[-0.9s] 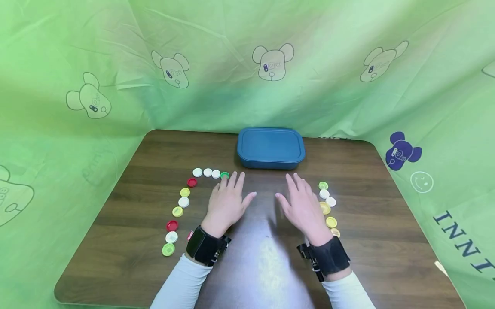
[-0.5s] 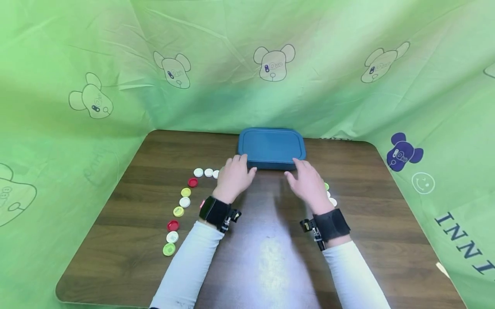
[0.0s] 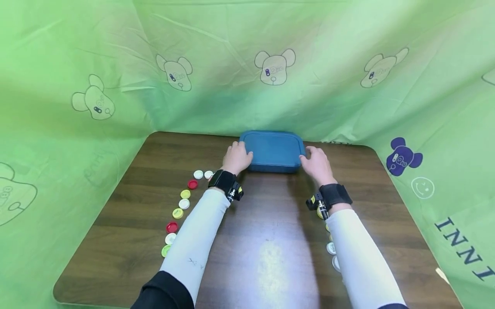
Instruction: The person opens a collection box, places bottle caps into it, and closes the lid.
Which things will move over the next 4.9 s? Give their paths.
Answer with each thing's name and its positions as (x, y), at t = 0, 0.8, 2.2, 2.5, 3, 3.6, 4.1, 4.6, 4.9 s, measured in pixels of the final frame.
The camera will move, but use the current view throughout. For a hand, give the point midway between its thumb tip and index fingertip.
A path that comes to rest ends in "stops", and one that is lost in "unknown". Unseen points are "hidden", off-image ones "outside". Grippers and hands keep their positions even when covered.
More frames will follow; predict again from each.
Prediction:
blue plastic box: (272, 160) (271, 161) (264, 210) (262, 219) (263, 224) (261, 224) stops
blue plastic lid: (272, 149) (272, 150) (264, 200) (262, 211) (263, 217) (261, 217) (261, 218) (261, 216) (263, 208)
left hand: (248, 147) (242, 151) (227, 201) (223, 211) (220, 217) (218, 217) (218, 217) (215, 216) (215, 206)
right hand: (307, 151) (304, 150) (304, 200) (302, 211) (306, 219) (302, 221) (301, 223) (305, 221) (311, 211)

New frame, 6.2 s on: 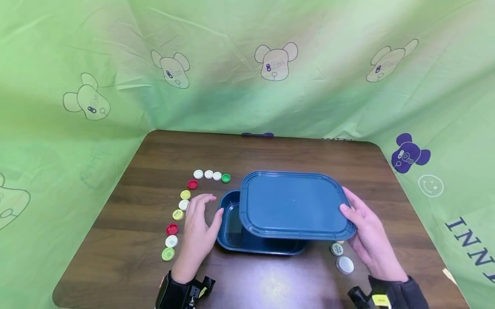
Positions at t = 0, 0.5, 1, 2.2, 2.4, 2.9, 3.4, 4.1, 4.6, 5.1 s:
blue plastic lid: (296, 205) (331, 169) (339, 158) (331, 161) stops
left hand: (218, 207) (218, 217) stops
right hand: (348, 198) (381, 169) (380, 154) (373, 159) (374, 160) (371, 163) (366, 172) (352, 205) (349, 234) (348, 256)

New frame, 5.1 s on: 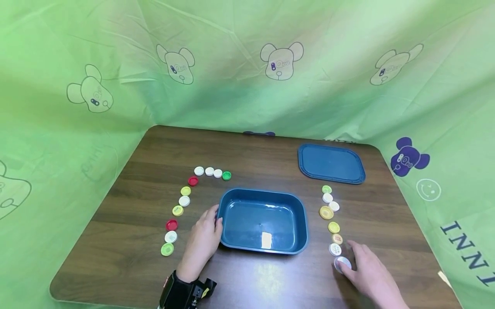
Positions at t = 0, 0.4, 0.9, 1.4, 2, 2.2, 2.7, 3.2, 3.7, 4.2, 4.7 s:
large white bottle cap: (343, 264) (343, 265) (343, 265) (336, 251) (297, 235) (290, 236) (289, 238) (281, 241) stops
right hand: (348, 257) (346, 265) (346, 269) (338, 253) (295, 238) (288, 240) (286, 241) (286, 239) (298, 235) (326, 238) (343, 249)

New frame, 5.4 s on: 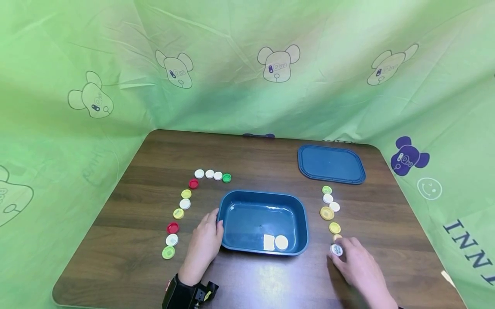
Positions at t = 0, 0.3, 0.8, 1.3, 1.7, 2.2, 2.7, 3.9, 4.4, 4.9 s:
white printed bottle cap: (336, 250) (336, 250) (336, 250) (327, 238) (307, 228) (295, 225) (291, 225) (286, 229) stops
right hand: (337, 254) (335, 254) (335, 252) (327, 242) (305, 232) (291, 229) (288, 228) (312, 227) (329, 235) (340, 240)

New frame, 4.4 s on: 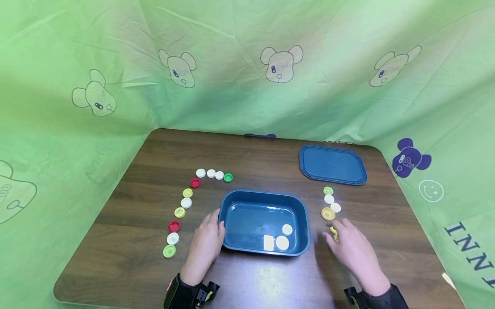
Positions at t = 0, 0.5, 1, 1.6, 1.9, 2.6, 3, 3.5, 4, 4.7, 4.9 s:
small orange bottle cap: (339, 238) (339, 238) (339, 239) (339, 239) (338, 239) (339, 239) (341, 236) (326, 223) (301, 217) (294, 214) (293, 214)
right hand: (330, 235) (341, 241) (341, 245) (341, 245) (340, 243) (341, 242) (343, 240) (326, 227) (301, 220) (293, 218) (292, 218)

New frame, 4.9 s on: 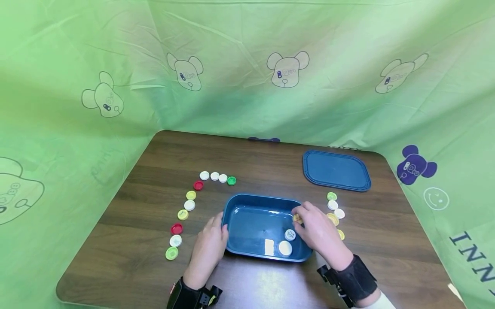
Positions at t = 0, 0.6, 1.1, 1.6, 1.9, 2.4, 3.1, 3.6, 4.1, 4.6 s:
right hand: (296, 223) (297, 222) (312, 223) (326, 228) (334, 233) (341, 237) stops

